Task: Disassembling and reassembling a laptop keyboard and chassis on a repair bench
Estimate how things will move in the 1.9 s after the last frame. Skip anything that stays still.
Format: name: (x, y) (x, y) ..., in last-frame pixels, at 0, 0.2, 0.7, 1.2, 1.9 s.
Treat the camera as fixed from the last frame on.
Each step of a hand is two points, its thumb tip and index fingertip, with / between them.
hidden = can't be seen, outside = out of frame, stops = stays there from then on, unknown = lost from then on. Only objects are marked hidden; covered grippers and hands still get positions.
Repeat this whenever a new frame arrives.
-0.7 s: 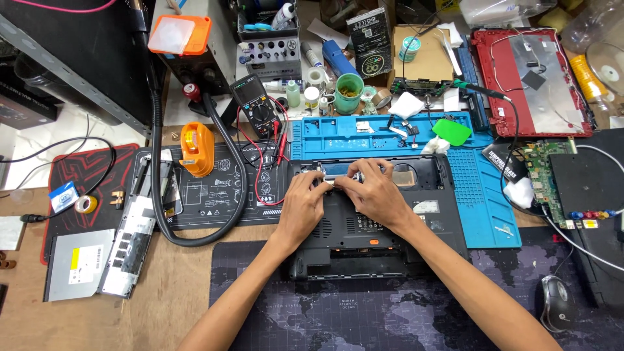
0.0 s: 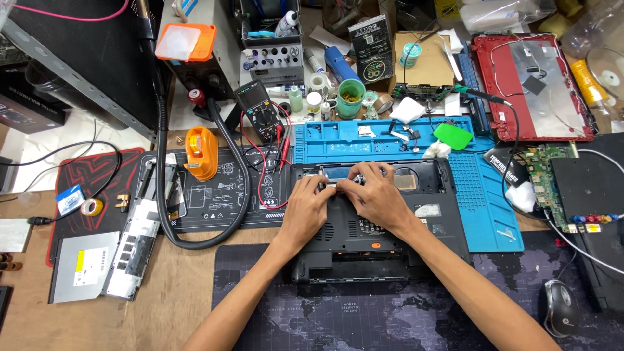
left hand: (319, 192)/(334, 197) (320, 193)/(334, 196) (321, 191)/(333, 194) (321, 193)/(331, 194) (301, 179)/(316, 179)

